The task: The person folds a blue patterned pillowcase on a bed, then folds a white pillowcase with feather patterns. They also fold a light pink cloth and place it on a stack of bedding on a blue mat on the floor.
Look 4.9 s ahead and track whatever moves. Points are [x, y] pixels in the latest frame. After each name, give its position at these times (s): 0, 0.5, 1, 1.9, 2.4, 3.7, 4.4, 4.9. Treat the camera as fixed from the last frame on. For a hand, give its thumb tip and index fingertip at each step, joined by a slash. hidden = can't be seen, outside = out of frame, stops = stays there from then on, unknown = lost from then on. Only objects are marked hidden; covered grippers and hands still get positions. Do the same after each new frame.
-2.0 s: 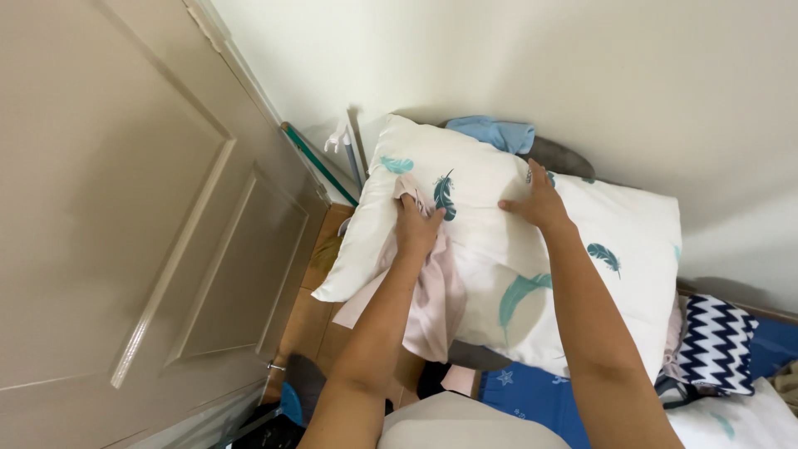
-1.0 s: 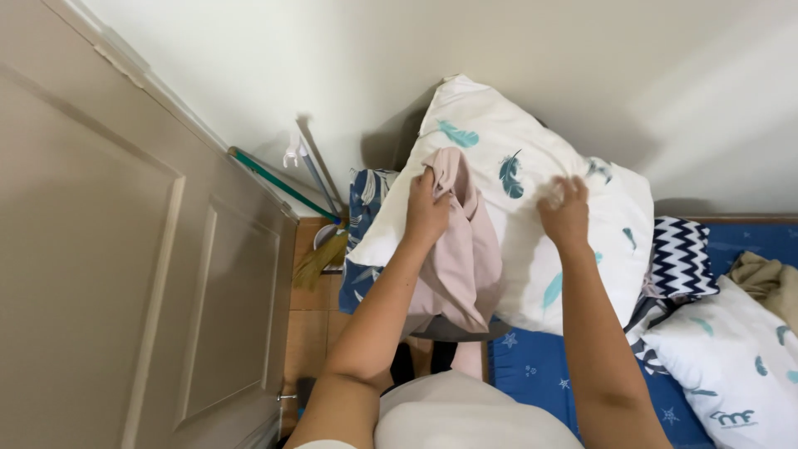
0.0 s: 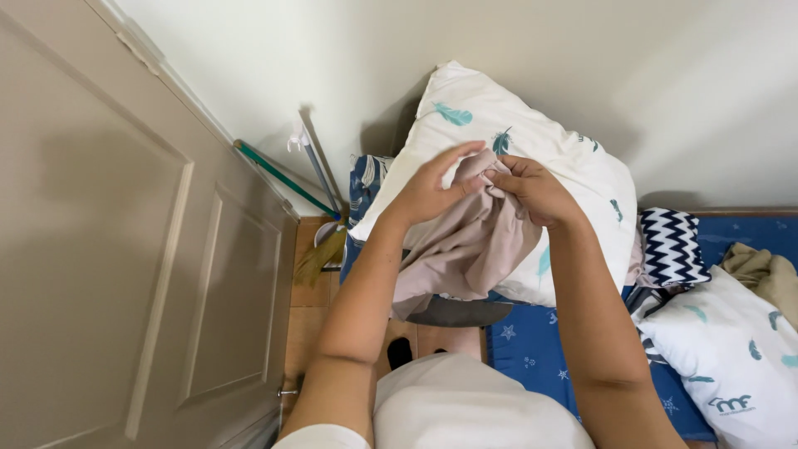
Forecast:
white feather-print pillow: [536, 181] [536, 181] [536, 181] [536, 181] [536, 181] [509, 178] [535, 182] [581, 194]
light pink pillowcase: [471, 237] [486, 264] [536, 190] [362, 106] [372, 178] [396, 169] [398, 145] [384, 132]
left hand: [479, 178]/[477, 146] [478, 190]/[475, 205] [432, 214]/[431, 205] outside [414, 67]/[422, 42] [394, 72]/[396, 76] [365, 40]/[380, 53] outside
right hand: [490, 174]/[480, 168] [499, 209]/[490, 206] [662, 103]/[672, 101] [415, 158]/[414, 171] [395, 101]/[422, 87] [460, 98]/[474, 81] [562, 101]/[571, 88] unknown

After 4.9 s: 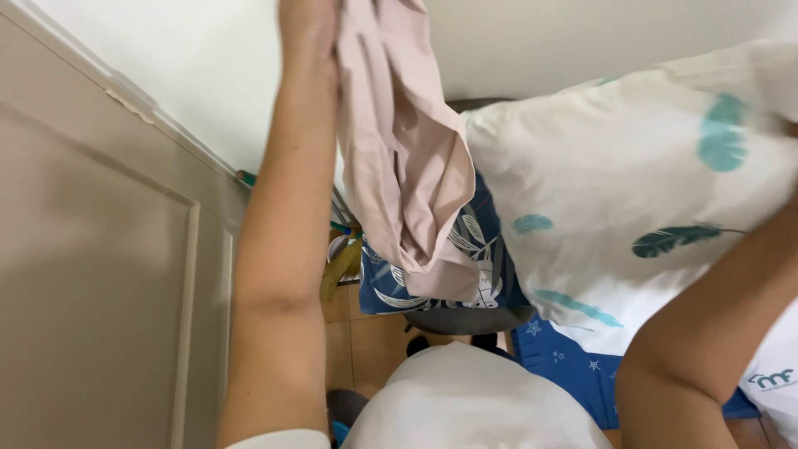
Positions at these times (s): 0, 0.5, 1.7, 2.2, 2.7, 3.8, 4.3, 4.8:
white feather-print pillow: [617, 196] [682, 206] [639, 239] [636, 255] [646, 258] [652, 251] [623, 247] [604, 234]
light pink pillowcase: [405, 156] [466, 182] [454, 201] [450, 204] [496, 192] [482, 189] [475, 158] [460, 155]
left hand: outside [499, 38]/[510, 53] [562, 161]/[531, 118] [543, 127]/[536, 124] [575, 179]/[583, 151] [578, 147]/[567, 138] [554, 175]/[564, 163] [496, 174]/[492, 161]

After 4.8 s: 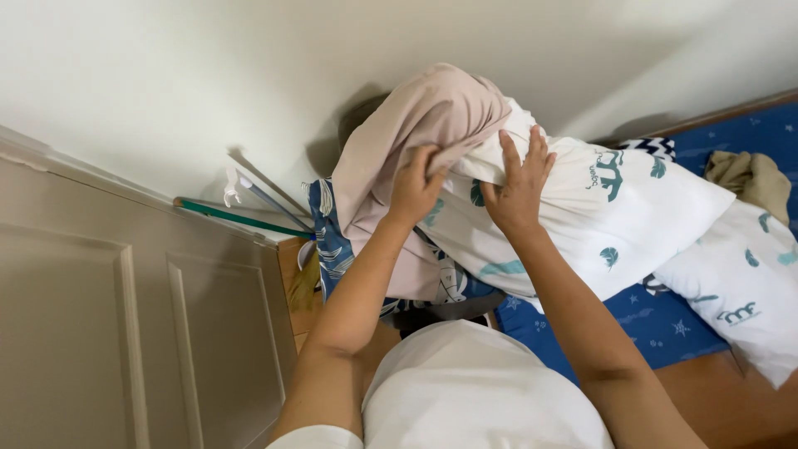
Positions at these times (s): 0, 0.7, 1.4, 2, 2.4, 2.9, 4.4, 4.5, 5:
white feather-print pillow: [561, 210] [552, 194] [543, 173] [540, 153] [514, 170] [506, 209] [529, 181] [540, 185] [516, 228]
light pink pillowcase: [399, 150] [421, 126] [407, 130] [402, 112] [378, 117] [346, 140] [368, 143] [368, 152] [369, 169]
left hand: [440, 165]/[434, 151] [416, 173]/[408, 157] [389, 180]/[380, 164] [385, 157]/[374, 140] [387, 121]/[394, 110] [400, 143]/[376, 114] [433, 154]/[432, 132] [434, 156]/[432, 134] [462, 176]/[460, 164]
right hand: [485, 178]/[503, 131] [532, 95]/[543, 84] [431, 220]/[444, 167] [521, 150]/[513, 129] [542, 111]/[536, 88] [429, 178]/[447, 118] [471, 167]/[464, 146] [479, 157]/[474, 141] [424, 201]/[430, 192]

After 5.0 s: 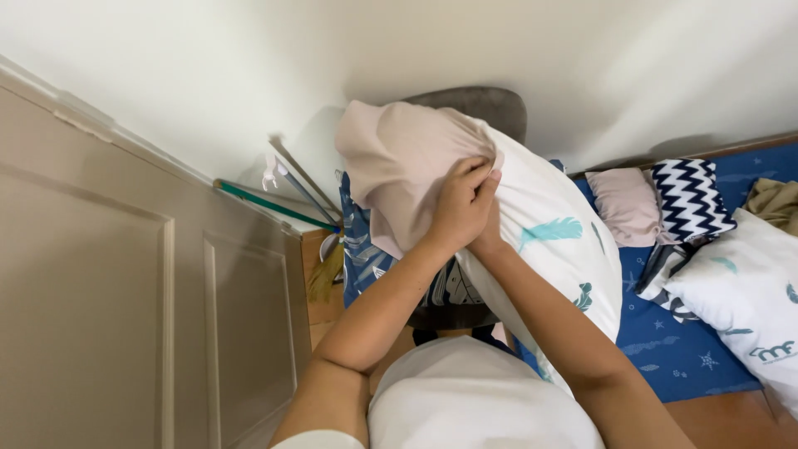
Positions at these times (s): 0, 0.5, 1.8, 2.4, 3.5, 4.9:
white feather-print pillow: [542, 231] [522, 233] [631, 161] [618, 219] [630, 168] [624, 221]
light pink pillowcase: [405, 162] [395, 155] [457, 114] [428, 187] [451, 166] [453, 159]
left hand: [493, 175]/[492, 164] [450, 186]/[437, 180] [507, 146]/[505, 133] [508, 172]/[499, 157] [523, 155]/[528, 140] [530, 183]/[531, 175]
right hand: [453, 200]/[460, 191] [492, 180]/[484, 172] [581, 122]/[586, 98] [536, 200]/[555, 167] [556, 178]/[548, 162] [589, 153]/[571, 151]

